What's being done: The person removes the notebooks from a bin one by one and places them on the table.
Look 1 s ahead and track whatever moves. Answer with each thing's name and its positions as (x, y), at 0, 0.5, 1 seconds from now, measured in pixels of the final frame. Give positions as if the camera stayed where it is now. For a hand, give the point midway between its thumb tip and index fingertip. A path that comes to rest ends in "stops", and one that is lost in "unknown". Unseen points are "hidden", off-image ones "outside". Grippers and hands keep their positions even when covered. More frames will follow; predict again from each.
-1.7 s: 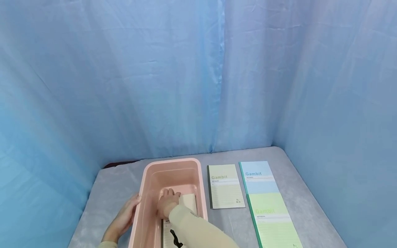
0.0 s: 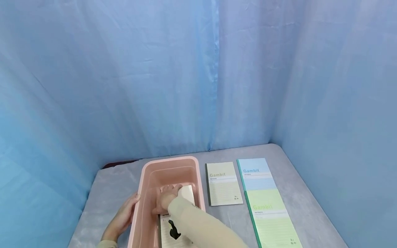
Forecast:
beige notebook with dark spine: (179, 218) (176, 203) (169, 189)
right hand: (160, 199) (154, 183) (149, 167)

